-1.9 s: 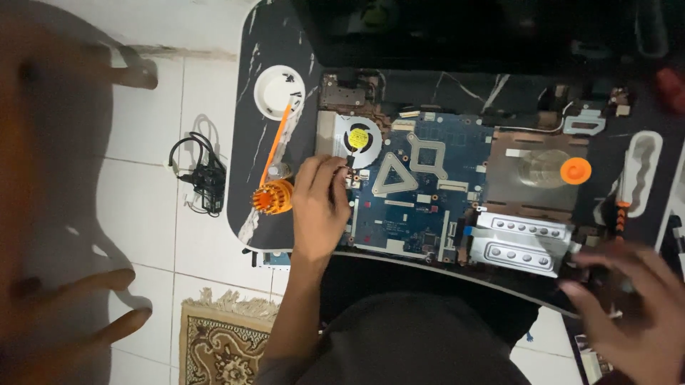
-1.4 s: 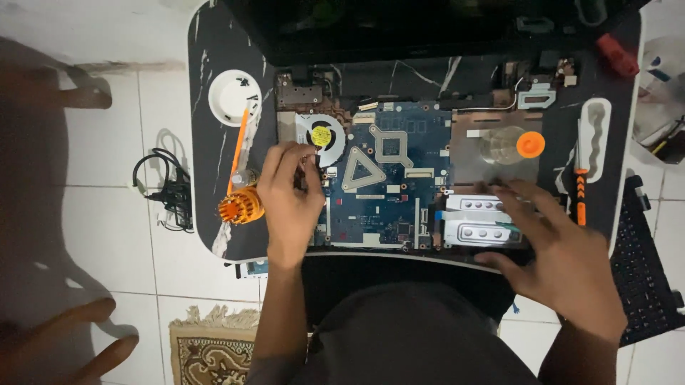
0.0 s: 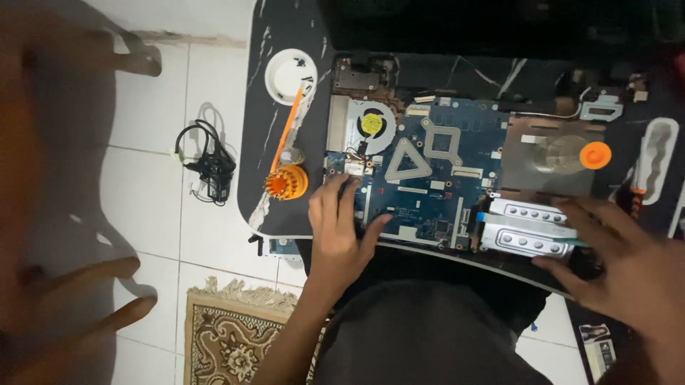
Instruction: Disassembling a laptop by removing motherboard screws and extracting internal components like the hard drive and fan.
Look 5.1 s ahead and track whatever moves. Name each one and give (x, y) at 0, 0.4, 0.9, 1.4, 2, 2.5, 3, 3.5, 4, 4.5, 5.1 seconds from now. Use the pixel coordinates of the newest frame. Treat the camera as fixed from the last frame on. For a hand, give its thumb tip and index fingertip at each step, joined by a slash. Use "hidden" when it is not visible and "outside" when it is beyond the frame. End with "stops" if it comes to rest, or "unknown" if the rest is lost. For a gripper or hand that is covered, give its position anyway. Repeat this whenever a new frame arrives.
hard drive in silver metal caddy: (529, 229) (537, 232) (576, 234) (548, 237) (539, 235) (547, 238) (547, 238) (547, 238) (547, 238) (552, 232) (557, 235)
green pry tool: (570, 242) (583, 244) (587, 246) (592, 247) (579, 249) (480, 268) (484, 268) (485, 269) (497, 272) (553, 246) (550, 252)
left hand: (390, 214)/(361, 181) (396, 211)/(352, 167) (391, 193)/(353, 160) (388, 191)/(356, 160) (390, 192)/(359, 159) (354, 245)/(319, 226) (353, 240)/(326, 225) (357, 249)/(332, 228) (360, 246)/(330, 230) (483, 202)/(521, 166) (488, 201)/(519, 175)
right hand: (548, 260)/(571, 207) (555, 257)/(573, 205) (569, 267)/(613, 210) (566, 274)/(589, 213) (561, 245)/(577, 209) (468, 267)/(485, 240) (469, 267)/(487, 245) (468, 268)/(483, 251) (484, 268)/(488, 251) (517, 244)/(547, 220) (522, 246)/(540, 223)

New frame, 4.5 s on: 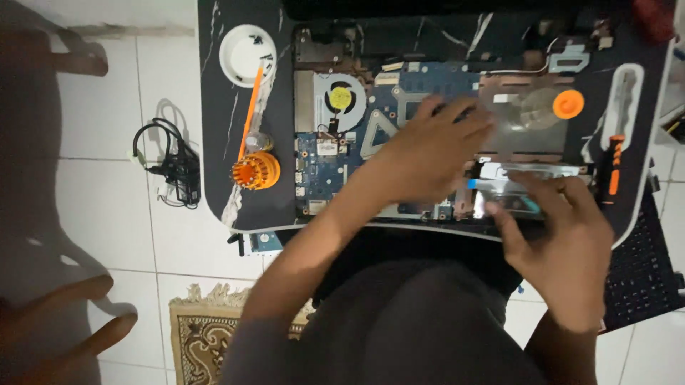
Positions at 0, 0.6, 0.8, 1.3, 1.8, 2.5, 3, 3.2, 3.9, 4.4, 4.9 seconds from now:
green pry tool: (527, 202) (524, 208) (525, 208) (518, 206) (491, 227) (469, 234) (470, 234) (473, 235) (470, 237) stops
left hand: (456, 168)/(489, 126) (462, 167)/(488, 136) (459, 167)/(494, 133) (458, 169)/(497, 140) (462, 161)/(494, 137) (452, 155)/(480, 142) (450, 154)/(479, 135) (465, 178)/(476, 145) (416, 227)/(409, 217) (421, 228)/(415, 216) (426, 228)/(418, 224)
right hand: (492, 205)/(519, 177) (497, 207)/(513, 181) (498, 205)/(514, 179) (493, 204)/(508, 179) (470, 222)/(472, 201) (454, 232)/(462, 215) (456, 232)/(459, 211) (461, 236)/(466, 212) (451, 241)/(458, 210) (452, 243)/(458, 212) (456, 244)/(460, 209)

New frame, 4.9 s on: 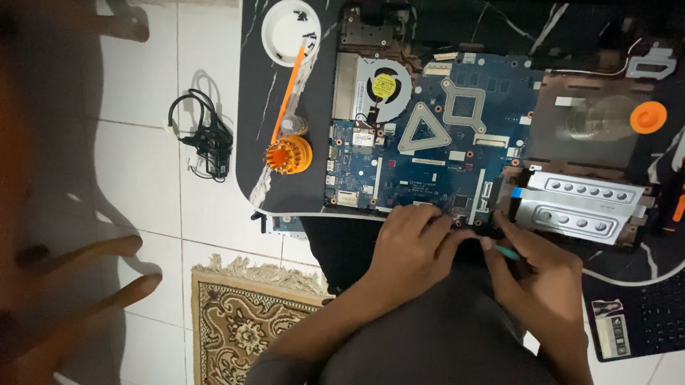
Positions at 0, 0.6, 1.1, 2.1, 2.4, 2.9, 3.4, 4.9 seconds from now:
green pry tool: (505, 250) (512, 249) (493, 230) hidden hidden (467, 221) (516, 228) (511, 239)
left hand: (462, 231)/(454, 225) (456, 231)/(444, 227) (464, 228)/(460, 215) (441, 232)/(455, 218) (443, 223)/(450, 216) (445, 226)/(449, 215) (449, 226)/(457, 218) (453, 229)/(458, 215)
right hand: (492, 250)/(500, 214) (494, 254)/(500, 216) (499, 247)/(496, 219) (499, 243)/(479, 217) (502, 237)/(478, 214) (500, 226)/(475, 212) (536, 242)/(531, 224) (495, 238)/(490, 219)

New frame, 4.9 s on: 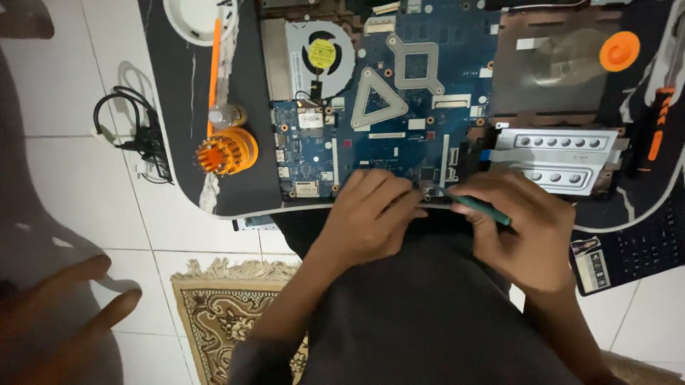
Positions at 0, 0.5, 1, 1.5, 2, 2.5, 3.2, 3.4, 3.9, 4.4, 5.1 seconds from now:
green pry tool: (479, 207) (468, 201) (459, 202) (461, 208) (463, 207) (467, 202) (465, 203) (467, 201) (467, 213) stops
right hand: (464, 208)/(455, 190) (455, 201)/(450, 190) (463, 207)/(446, 184) (460, 203)/(445, 192) (460, 206)/(447, 192) (457, 201)/(450, 194) (459, 204)/(443, 192) (457, 196)/(448, 190) (452, 200)/(448, 205) (458, 208)/(446, 203) (454, 203)/(448, 205)

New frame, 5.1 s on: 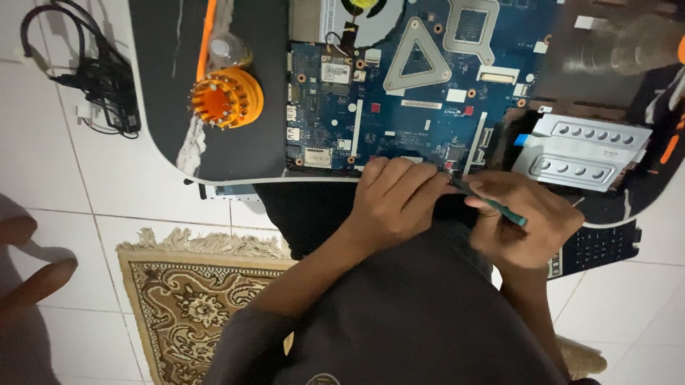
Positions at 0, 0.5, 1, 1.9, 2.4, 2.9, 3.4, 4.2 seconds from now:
green pry tool: (491, 202) (493, 205) (489, 207) (521, 213) (507, 215) (490, 218) (487, 219) (493, 215)
left hand: (447, 178)/(445, 172) (446, 179)/(449, 171) (442, 178)/(447, 170) (461, 189)/(454, 175) (459, 180)/(469, 160) stops
right hand: (477, 189)/(473, 190) (479, 198)/(478, 187) (481, 196)/(473, 188) (496, 194)/(508, 198) (481, 196)/(495, 195) (482, 205)/(479, 195) (485, 216)/(476, 190) (479, 199)/(473, 193)

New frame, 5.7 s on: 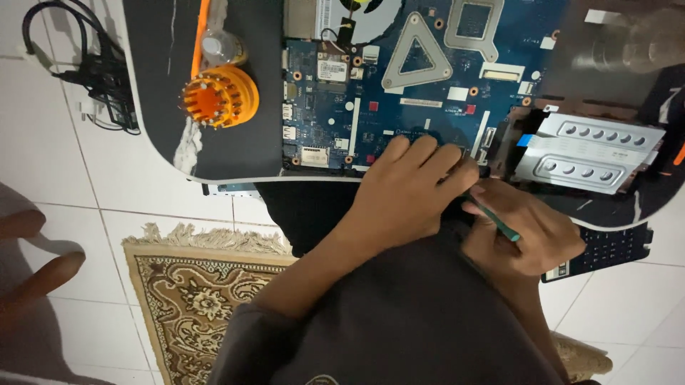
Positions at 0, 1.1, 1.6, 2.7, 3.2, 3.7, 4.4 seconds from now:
green pry tool: (492, 216) (541, 217) (595, 233) (604, 156) (576, 78) (566, 54) (574, 50)
left hand: (447, 179)/(464, 168) (444, 200)/(452, 193) (443, 222)/(452, 207) (433, 213)/(445, 202) (345, 169)/(290, 139) (350, 181)/(280, 133) (353, 181)/(281, 130)
right hand: (476, 209)/(475, 194) (516, 202)/(535, 197) (568, 215)/(557, 216) (584, 131)/(603, 105) (563, 84)/(595, 43) (532, 54)/(572, 61) (537, 54)/(570, 64)

